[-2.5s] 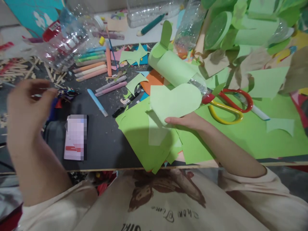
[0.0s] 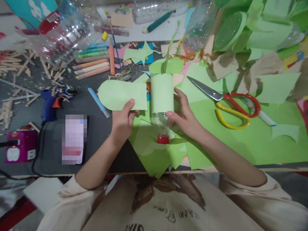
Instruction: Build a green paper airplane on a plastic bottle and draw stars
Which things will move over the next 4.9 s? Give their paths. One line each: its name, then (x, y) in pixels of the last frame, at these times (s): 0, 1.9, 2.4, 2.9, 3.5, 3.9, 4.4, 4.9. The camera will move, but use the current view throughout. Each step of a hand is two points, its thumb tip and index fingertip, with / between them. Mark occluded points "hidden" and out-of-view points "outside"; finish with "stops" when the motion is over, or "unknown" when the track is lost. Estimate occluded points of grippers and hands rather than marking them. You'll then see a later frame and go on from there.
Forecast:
light green rounded paper wing: (123, 95) (128, 97) (127, 95) (131, 90) (130, 89) (126, 92) (125, 92) (122, 99)
left hand: (135, 101)/(135, 97) (140, 102)/(139, 101) (145, 105)/(143, 105) (148, 113)/(146, 117) (149, 108)/(138, 121) (147, 109)/(135, 123) (147, 110)/(141, 115) (144, 110)/(138, 118)
right hand: (163, 112)/(171, 86) (163, 115)/(171, 85) (162, 114)/(170, 86) (163, 113)/(169, 86) (163, 115)/(168, 85) (162, 115)/(166, 86) (162, 116)/(165, 87) (159, 118)/(162, 89)

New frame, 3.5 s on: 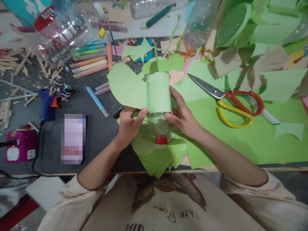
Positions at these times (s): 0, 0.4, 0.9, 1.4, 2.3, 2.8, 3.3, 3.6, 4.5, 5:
light green rounded paper wing: (128, 87) (124, 91) (124, 90) (120, 97) (121, 98) (122, 98) (123, 99) (123, 99) (124, 99) (127, 90)
left hand: (148, 107)/(137, 121) (146, 108)/(134, 122) (146, 109)/(140, 114) (143, 109)/(138, 117) (145, 109)/(140, 113) (146, 108)/(144, 108) (146, 109)/(139, 116) (146, 109)/(139, 116) (147, 109)/(140, 117) (151, 111)/(148, 114)
right hand: (163, 114)/(167, 83) (162, 114)/(166, 84) (162, 115)/(164, 85) (158, 117)/(162, 88) (158, 117)/(161, 87) (159, 118)/(161, 87) (159, 118)/(161, 87) (159, 117)/(161, 88) (160, 118)/(163, 86) (160, 122)/(171, 82)

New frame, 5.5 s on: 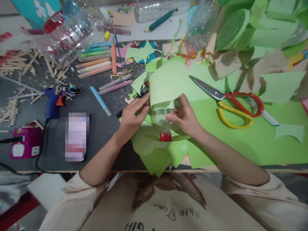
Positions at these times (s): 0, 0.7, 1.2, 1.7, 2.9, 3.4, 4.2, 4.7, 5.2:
red-capped bottle wrapped in green paper: (163, 101) (162, 98) (163, 97) (160, 98) (160, 98) (152, 78) (152, 78) (166, 76) (166, 76)
light green rounded paper wing: (168, 82) (159, 80) (152, 83) (146, 85) (149, 88) (129, 78) (130, 66) (135, 54) (135, 54)
light green rounded paper wing: (150, 140) (150, 140) (150, 140) (150, 140) (150, 140) (150, 140) (181, 107) (173, 106) (170, 94)
left hand: (148, 106)/(153, 97) (149, 110)/(153, 101) (151, 108)/(153, 106) (164, 142)/(170, 136) (147, 105)/(151, 88) (151, 111)/(150, 92) (144, 104)/(142, 90) (157, 129)/(167, 109) (139, 113)/(153, 100)
right hand: (162, 117)/(169, 86) (162, 117)/(168, 88) (161, 119)/(168, 88) (160, 117)/(166, 88) (160, 118)/(165, 88) (166, 111)/(159, 102) (193, 91)/(196, 92) (170, 116)/(174, 129) (165, 118)/(160, 122)

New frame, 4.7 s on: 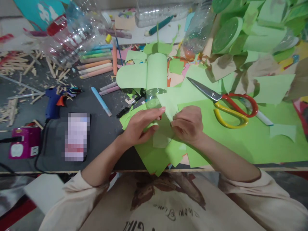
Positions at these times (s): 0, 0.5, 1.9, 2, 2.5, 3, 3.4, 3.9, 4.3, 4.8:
blue hot glue gun: (54, 98) (54, 98) (56, 95) (57, 95) (68, 76) (127, 101) (131, 103) stops
light green rounded paper wing: (172, 106) (170, 94) (211, 94) (210, 96) (200, 94) (194, 94) (194, 95) (194, 95) (194, 95) (192, 96)
left hand: (157, 128)/(167, 109) (139, 112)/(153, 101) (76, 100)/(50, 105) (77, 99)/(53, 103) (101, 95)/(76, 89) (133, 110)/(123, 104) (131, 112)/(122, 107) (131, 112)/(123, 107) (132, 111)/(123, 107) (130, 111)/(125, 108)
right hand: (170, 116)/(173, 128) (165, 118)/(160, 122) (181, 101)/(174, 109) (180, 102)/(174, 114) (178, 101)/(175, 112) (174, 101)/(171, 116) (174, 101)/(170, 116) (174, 101)/(171, 116) (173, 101)/(172, 117) (172, 103)/(175, 119)

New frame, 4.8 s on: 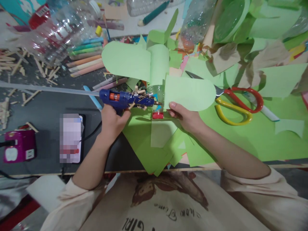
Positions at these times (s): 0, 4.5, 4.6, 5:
blue hot glue gun: (123, 101) hidden hidden (67, 82)
light green rounded paper wing: (190, 94) (183, 100) (183, 100) (187, 97)
right hand: (168, 101)/(173, 118) (161, 114)/(172, 122) (161, 115)/(171, 120) (166, 112)/(172, 115)

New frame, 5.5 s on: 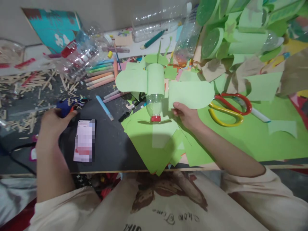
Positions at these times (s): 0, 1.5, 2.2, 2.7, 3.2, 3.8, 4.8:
red-capped bottle wrapped in green paper: (155, 86) (152, 107) stops
light green rounded paper wing: (131, 81) (125, 108) stops
light green rounded paper wing: (191, 94) (187, 100) (185, 96) (184, 96) (185, 96) (185, 96) hidden
left hand: (76, 108)/(58, 115) (151, 124)/(142, 106) (151, 125)/(143, 104) stops
right hand: (170, 102)/(176, 112) (169, 108)/(168, 107) stops

